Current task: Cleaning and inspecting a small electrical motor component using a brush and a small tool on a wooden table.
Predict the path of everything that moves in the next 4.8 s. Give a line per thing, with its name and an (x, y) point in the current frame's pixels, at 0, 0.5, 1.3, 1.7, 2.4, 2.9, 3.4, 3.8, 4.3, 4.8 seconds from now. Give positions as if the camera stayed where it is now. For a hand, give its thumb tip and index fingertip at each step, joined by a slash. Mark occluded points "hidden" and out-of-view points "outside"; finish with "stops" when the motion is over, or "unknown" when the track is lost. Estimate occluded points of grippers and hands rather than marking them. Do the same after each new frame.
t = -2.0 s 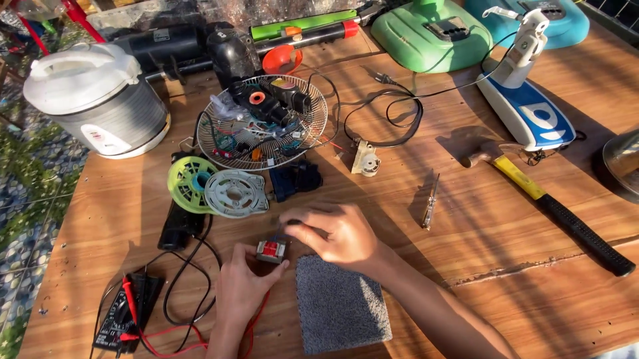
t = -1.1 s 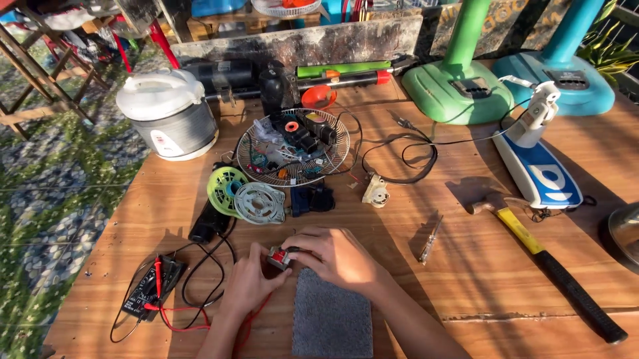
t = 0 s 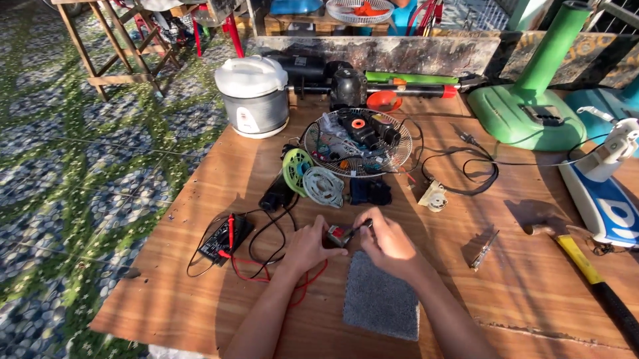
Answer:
black and white handled paintbrush: (354, 230) (421, 223) (372, 219) (366, 212) (359, 211) (367, 211) (367, 213) (362, 214) (360, 215) (360, 221)
left hand: (345, 256)/(327, 232) outside/(413, 330) (361, 248)/(355, 227) (350, 246)/(330, 224) (352, 251)/(330, 231) stops
right hand: (364, 230)/(361, 224) (462, 236)/(459, 223) (384, 210)/(379, 215) (377, 199)/(372, 207) (370, 201)/(367, 210) (376, 200)/(370, 207) (370, 204)/(370, 211) (358, 210)/(361, 212) stops

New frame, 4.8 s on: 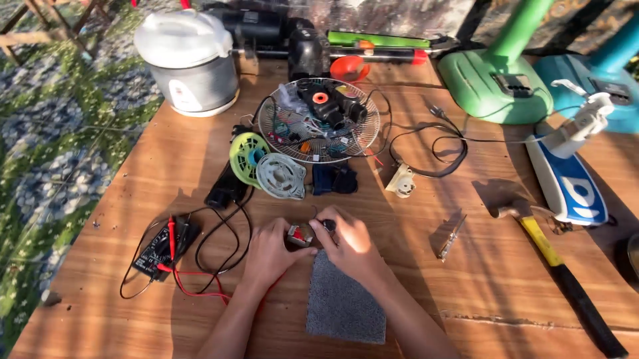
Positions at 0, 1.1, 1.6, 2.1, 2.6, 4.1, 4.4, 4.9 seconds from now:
black and white handled paintbrush: (318, 228) (317, 224) (318, 224) (315, 224) (322, 222) hidden (387, 233) (387, 233)
thin metal blade tool: (451, 238) (451, 238) (451, 238) (451, 238) (451, 238) (347, 193) (308, 212) (306, 217)
left hand: (312, 253)/(289, 232) (313, 250)/(289, 228) (312, 250)/(289, 227) (311, 252)/(289, 227) (314, 250)/(291, 211) (313, 247)/(298, 217) stops
right hand: (315, 219)/(319, 223) (318, 211)/(320, 220) (319, 209)/(321, 216) (317, 208)/(318, 214) (331, 204)/(329, 210) (351, 192)/(350, 189) (312, 211)/(312, 209) (312, 216)/(314, 220)

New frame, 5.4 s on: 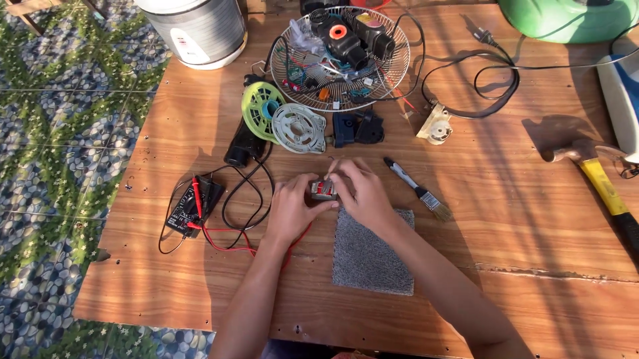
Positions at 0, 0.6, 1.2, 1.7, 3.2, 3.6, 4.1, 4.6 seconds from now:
thin metal blade tool: (327, 178) (334, 178) (341, 170) (334, 177) (345, 169) (345, 179) (337, 181) (333, 182)
right hand: (332, 174)/(335, 177) (336, 171)/(341, 177) (343, 166)/(346, 172) (335, 174)/(336, 177) (331, 176)/(335, 177) (331, 184)/(341, 186) (331, 182)/(346, 189) (328, 182)/(332, 182)

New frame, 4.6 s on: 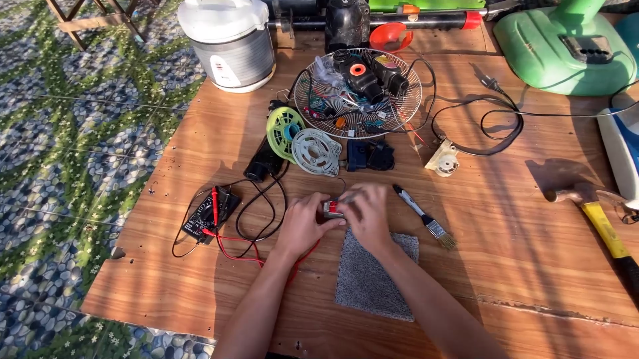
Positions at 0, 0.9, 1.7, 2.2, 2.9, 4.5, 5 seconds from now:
thin metal blade tool: (347, 201) (349, 204) (378, 190) (385, 187) (377, 191) hidden hidden
right hand: (342, 201)/(346, 202) (342, 210)/(345, 212) (373, 187)/(378, 189) (370, 194)/(374, 194) (362, 195)/(372, 199) unknown

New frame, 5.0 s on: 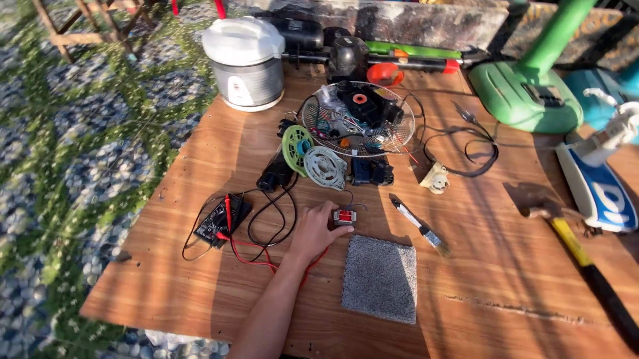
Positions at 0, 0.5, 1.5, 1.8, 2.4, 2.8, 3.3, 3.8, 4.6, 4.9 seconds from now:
left hand: (352, 230)/(338, 209) (352, 230)/(337, 211) (364, 225)/(349, 227) (362, 225)/(351, 235) (359, 227)/(364, 222) (360, 227)/(364, 217) (361, 226)/(358, 226) (361, 226)/(358, 223) (364, 229)/(361, 233) (363, 228)/(366, 218)

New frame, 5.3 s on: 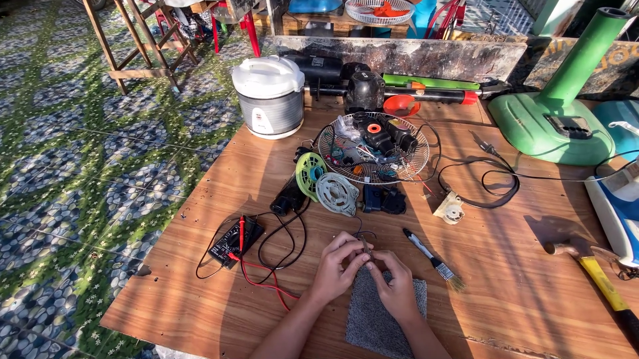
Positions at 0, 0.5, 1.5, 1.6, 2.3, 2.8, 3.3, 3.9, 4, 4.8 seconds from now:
left hand: (368, 255)/(372, 244) (370, 256)/(359, 256) (365, 251)/(363, 253) (364, 250)/(363, 251) (371, 257)/(369, 249) stops

